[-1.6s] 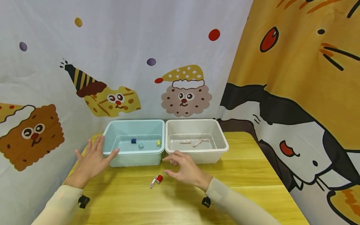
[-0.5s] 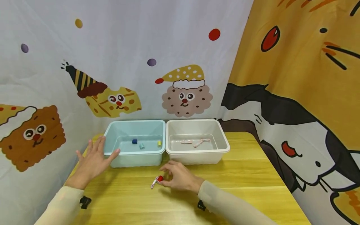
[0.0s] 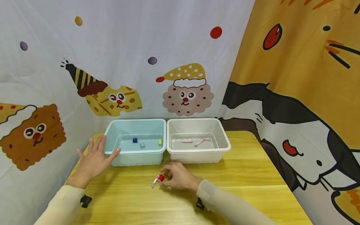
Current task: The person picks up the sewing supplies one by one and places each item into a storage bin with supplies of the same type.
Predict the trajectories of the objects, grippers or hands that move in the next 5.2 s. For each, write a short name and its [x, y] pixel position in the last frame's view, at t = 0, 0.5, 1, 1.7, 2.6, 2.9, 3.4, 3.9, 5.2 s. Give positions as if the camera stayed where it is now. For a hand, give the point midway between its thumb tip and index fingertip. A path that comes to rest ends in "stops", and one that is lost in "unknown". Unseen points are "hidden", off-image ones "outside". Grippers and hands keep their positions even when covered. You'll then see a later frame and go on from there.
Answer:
red thread spool: [161, 178] [161, 178] [161, 178] [162, 177] [163, 174] [162, 173] [161, 171] [159, 169] [155, 155]
right hand: [161, 180] [160, 180] [160, 181] [161, 180] [161, 176] [161, 175] [159, 174] [158, 172] [153, 158]

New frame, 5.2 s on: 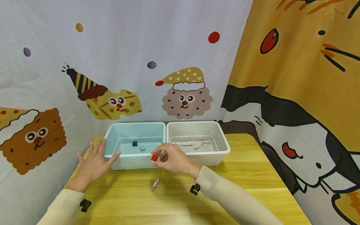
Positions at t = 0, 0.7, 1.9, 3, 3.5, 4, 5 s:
red thread spool: [154, 158] [154, 146] [150, 128] [149, 124] [153, 147] stops
right hand: [153, 161] [153, 149] [148, 130] [148, 123] [151, 129] [155, 135] [161, 161]

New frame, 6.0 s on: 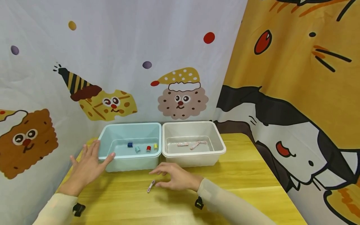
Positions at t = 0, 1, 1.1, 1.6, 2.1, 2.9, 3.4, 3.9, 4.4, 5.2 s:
small pink and white clip: [151, 186] [151, 186] [151, 186] [151, 185] [151, 186] [152, 185] [153, 182] [153, 178] [154, 177] [156, 172]
right hand: [153, 181] [149, 188] [148, 188] [149, 187] [151, 188] [152, 187] [153, 184] [154, 180] [156, 179] [157, 174]

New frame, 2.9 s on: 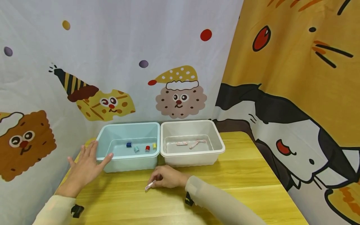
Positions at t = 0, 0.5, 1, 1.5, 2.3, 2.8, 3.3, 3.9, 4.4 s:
small pink and white clip: [150, 186] [151, 182] [151, 179] [151, 177] [153, 172] [155, 167] [162, 158] [169, 149] [173, 141]
right hand: [151, 187] [152, 184] [152, 180] [154, 179] [155, 174] [157, 169] [164, 160] [170, 152] [175, 143]

